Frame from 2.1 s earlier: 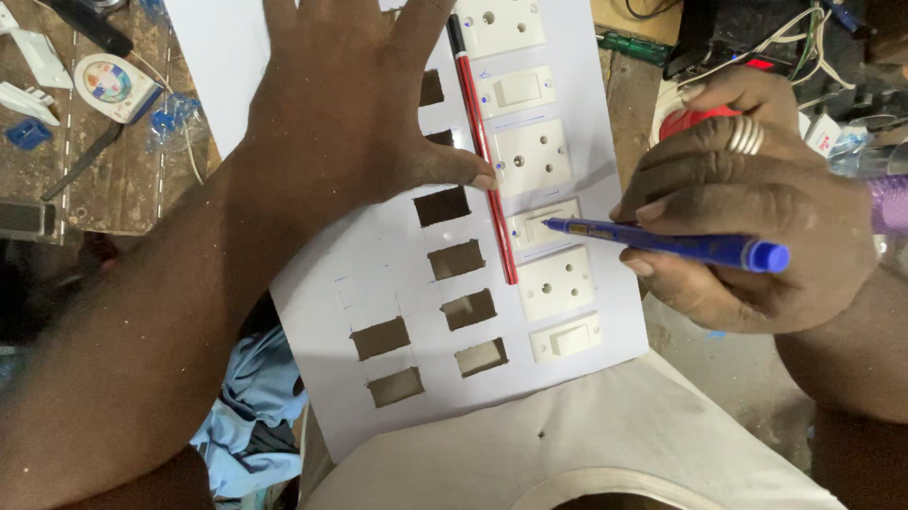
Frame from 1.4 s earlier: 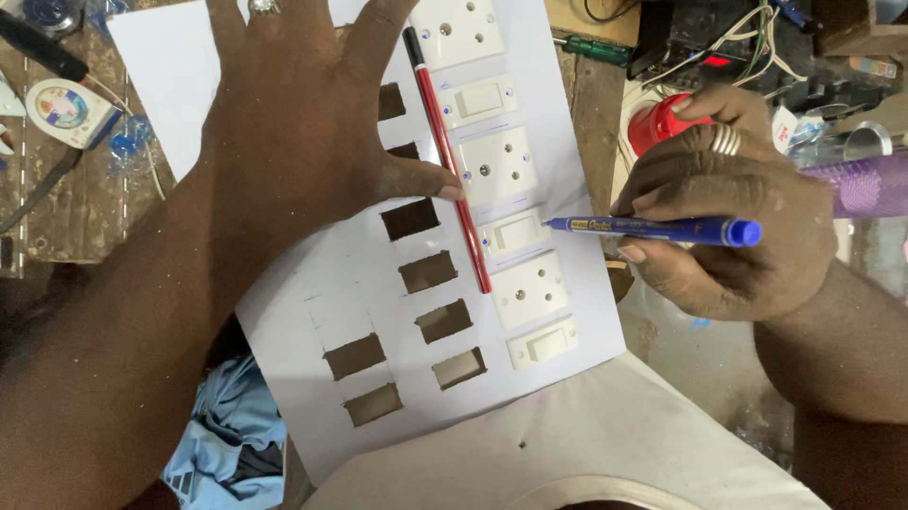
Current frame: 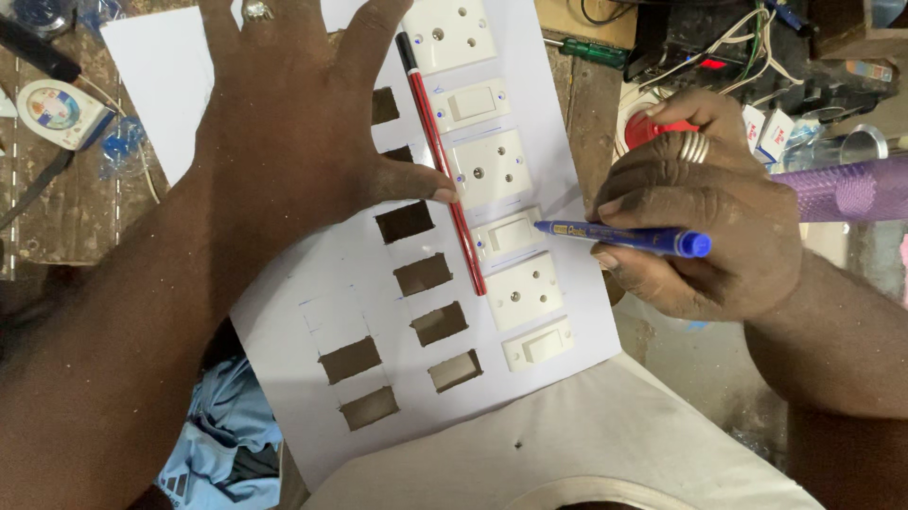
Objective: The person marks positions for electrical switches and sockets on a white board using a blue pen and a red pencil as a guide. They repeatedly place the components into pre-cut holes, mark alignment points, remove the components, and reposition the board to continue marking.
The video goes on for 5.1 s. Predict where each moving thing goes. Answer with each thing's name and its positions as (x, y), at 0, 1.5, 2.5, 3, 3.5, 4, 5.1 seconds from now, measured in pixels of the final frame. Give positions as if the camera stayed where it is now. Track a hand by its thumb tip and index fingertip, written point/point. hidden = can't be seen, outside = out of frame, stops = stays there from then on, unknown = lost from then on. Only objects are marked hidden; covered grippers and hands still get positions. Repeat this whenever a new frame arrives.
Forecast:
white board with cut-out holes: (380, 195) (389, 191) (386, 196) (391, 192) (397, 191) stops
blue pen: (624, 237) (587, 191) (595, 194) stops
red pencil: (441, 164) (445, 159) (449, 153) (448, 157) (452, 228) (470, 265) (475, 264)
white socket: (451, 35) (452, 23) (462, 14) (460, 9) (461, 24) (461, 31) (469, 40)
white rocker switch: (471, 103) (472, 93) stops
left hand: (443, 203)/outside (447, 197)/outside (457, 218)/(406, 45) (468, 273)/(452, 139) (465, 322)/(452, 215) (483, 357)/(471, 250) (481, 360)/(442, 233)
right hand: (597, 256)/(621, 219) (569, 198)/(556, 177) (565, 201)/(546, 187) (567, 199)/(549, 182) stops

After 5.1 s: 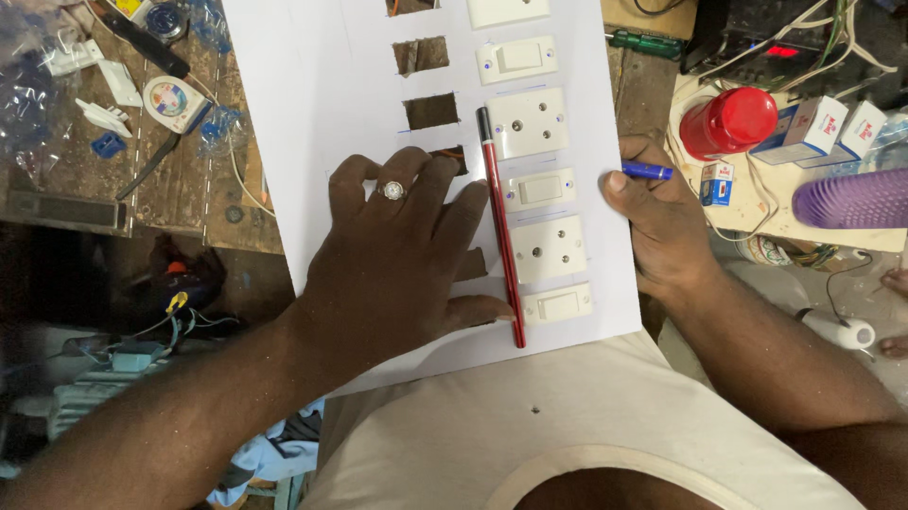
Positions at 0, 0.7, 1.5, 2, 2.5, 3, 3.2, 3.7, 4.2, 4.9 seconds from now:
blue pen: (644, 170) (641, 172) (773, 73) (672, 252) (610, 260) (590, 271) (587, 276) (640, 295) (611, 347) (600, 346)
left hand: (502, 324)/(469, 193) (504, 323)/(473, 188) (504, 326)/(474, 185) (505, 326)/(480, 188) (504, 322)/(482, 187) stops
right hand: (612, 175)/(598, 159) (609, 176)/(597, 161) (814, 125)/(787, 111) (654, 286)/(657, 221) (589, 293)/(598, 245) (563, 310)/(576, 261) (564, 314)/(573, 268) (608, 342)/(620, 277) (593, 388)/(599, 339) (576, 386)/(582, 343)

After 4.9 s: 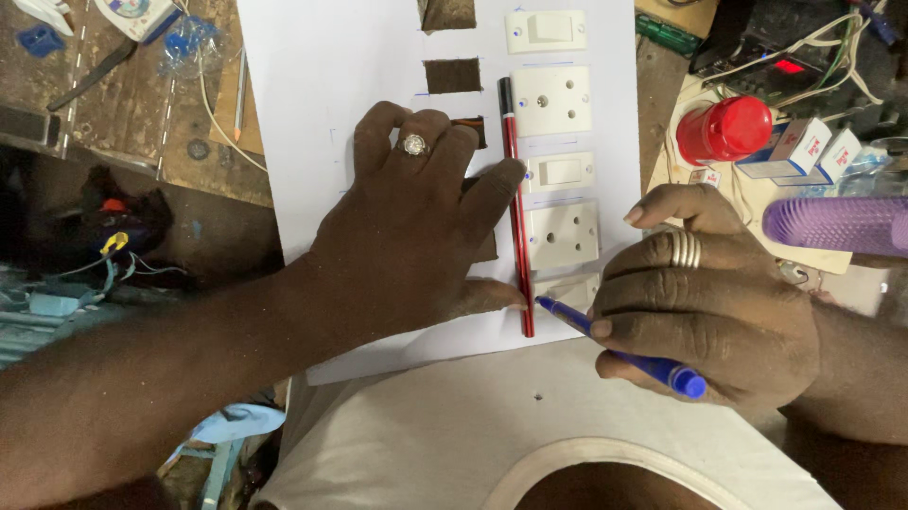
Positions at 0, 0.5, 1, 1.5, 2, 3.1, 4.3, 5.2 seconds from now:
blue pen: (620, 344) (668, 352) (739, 266) (706, 260) (687, 257) (729, 336) (685, 334) (694, 157)
right hand: (590, 382)/(605, 340) (628, 388)/(647, 340) (697, 294)/(744, 247) (665, 284)/(706, 238) (648, 287)/(686, 238) (684, 362)/(724, 313) (652, 371)/(673, 318) (683, 185)/(686, 170)

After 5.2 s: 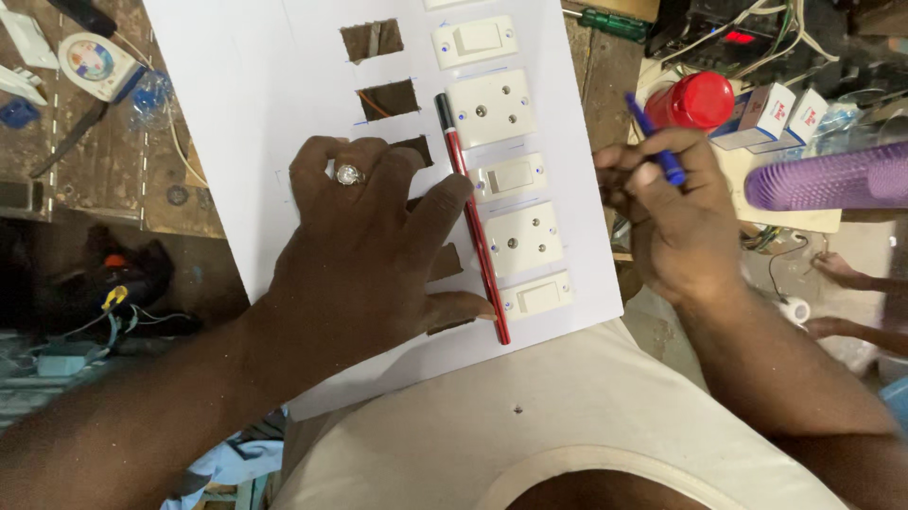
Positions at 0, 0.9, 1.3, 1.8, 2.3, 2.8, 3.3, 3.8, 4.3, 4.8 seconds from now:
white board with cut-out holes: (397, 159) (414, 169) (413, 170) (412, 170) (431, 149) (504, 105) (489, 135) (525, 74) outside outside
blue pen: (654, 139) (598, 181) (597, 178) (596, 175) (602, 169) (660, 151) (639, 165) (658, 124) (700, 33) outside
red pencil: (474, 220) (480, 245) (477, 243) (465, 247) (423, 175) (239, 106) (214, 116) stops
white socket: hidden outside outside outside outside outside (542, 22) (539, 55) (536, 87) (536, 88)
white rocker switch: (474, 40) (473, 45) (470, 41) (469, 39) (486, 34) (576, 17) (546, 61) hidden hidden hidden
white socket: (492, 108) (487, 109) (487, 107) (484, 105) (496, 96) (576, 67) (552, 101) (558, 78) (565, 52) (562, 46)
white rocker switch: (509, 177) (502, 172) (500, 171) (500, 170) (508, 158) (577, 119) (559, 144) hidden hidden hidden
white socket: (524, 238) (517, 230) (516, 229) (514, 229) (519, 212) (578, 171) (566, 188) (641, 75) (614, 4) outside
white rocker switch: (536, 296) (530, 285) (527, 284) (529, 281) (531, 264) (578, 221) (574, 233) hidden hidden hidden
left hand: (483, 328)/(455, 181) (477, 288)/(456, 157) (410, 188)/(454, 135) (395, 157)/(417, 147) (275, 116)/(305, 92) (248, 159)/(249, 160) (362, 179)/(354, 114) (376, 64)/(372, 55) outside outside
right hand: (648, 168)/(649, 153) (580, 185)/(561, 165) (579, 184)/(559, 161) (579, 181)/(560, 160) (588, 178)/(569, 154) (643, 156)/(619, 135) (622, 171)/(591, 169) (682, 87)/(632, 110) (694, 3)/(660, 27) outside

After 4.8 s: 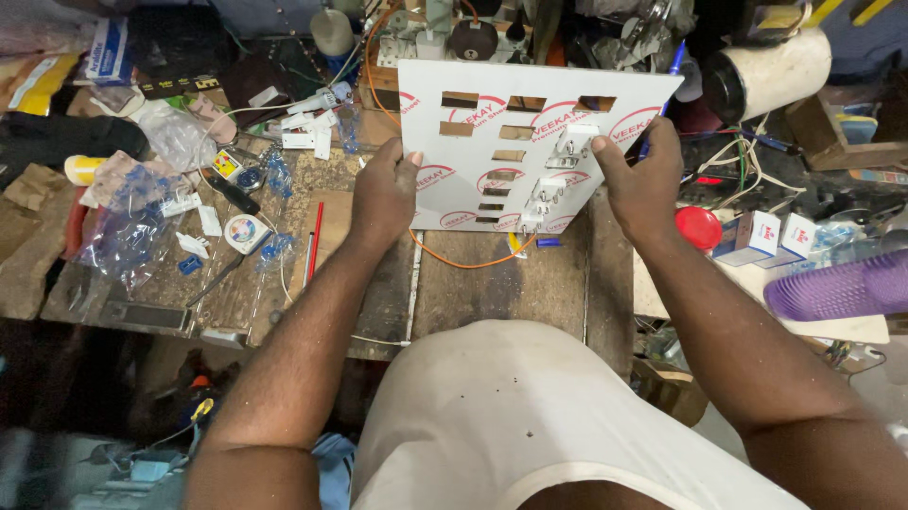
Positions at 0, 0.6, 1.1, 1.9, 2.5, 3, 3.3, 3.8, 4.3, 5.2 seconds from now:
white board with cut-out holes: (518, 153) (521, 150) (524, 148) (522, 157) (523, 174) (505, 210) (501, 230) (525, 197) (481, 245) (203, 210)
blue pen: (663, 99) (654, 122) (627, 157) (601, 200) (686, 134) (642, 148) (627, 163) (679, 138) (635, 217) (568, 229)
white socket: (572, 146) (578, 144) (578, 141) (576, 152) (579, 172) (559, 178) hidden hidden hidden hidden
left hand: (423, 145)/(416, 151) (422, 147)/(418, 151) (422, 143)/(419, 148) (420, 156)/(420, 154) (440, 186)/(426, 166) (437, 189)/(422, 171) (440, 208)/(422, 200) (413, 220)/(404, 203) (403, 296)/(391, 286) (156, 299)/(181, 289)
right hand: (594, 133)/(623, 117) (564, 171)/(622, 110) (542, 193)/(601, 135) (553, 200)/(591, 159) (585, 174)/(647, 135) (561, 173)/(611, 124) (550, 179)/(594, 137) (720, 181)/(674, 155) (636, 250)/(603, 221) (567, 270)/(559, 256)

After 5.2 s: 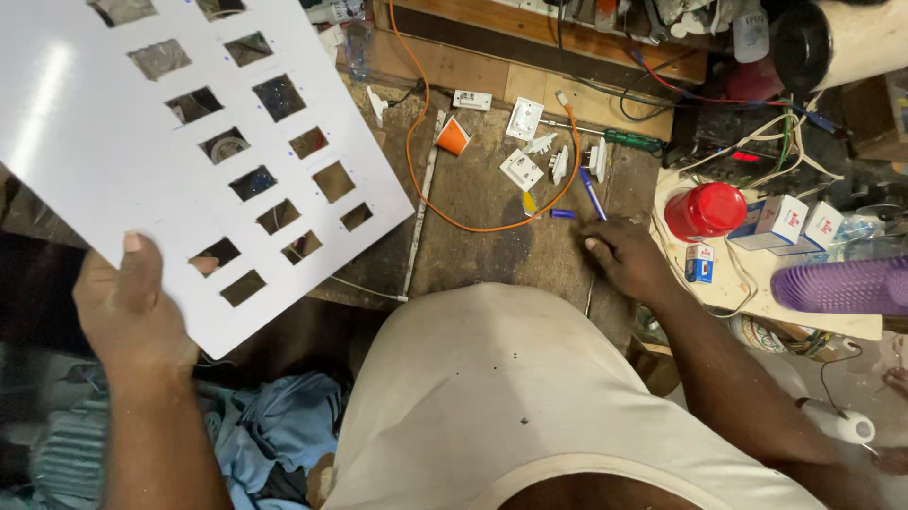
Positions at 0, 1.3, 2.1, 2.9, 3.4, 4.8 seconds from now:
white board with cut-out holes: (191, 127) (192, 121) (52, 148) outside outside (412, 145)
blue pen: (593, 195) (581, 223) (577, 214) (580, 225) hidden (584, 204)
blue pen cap: (563, 214) (556, 213) (577, 196) (584, 193) hidden hidden
left hand: (135, 227)/(164, 217) (130, 215)/(163, 212) outside outside outside (313, 224)/(343, 215)
right hand: (585, 240)/(578, 224) (592, 239)/(574, 204) (571, 222)/(582, 179) (566, 198)/(587, 158) (292, 227)/(246, 221) (537, 184)/(522, 181)

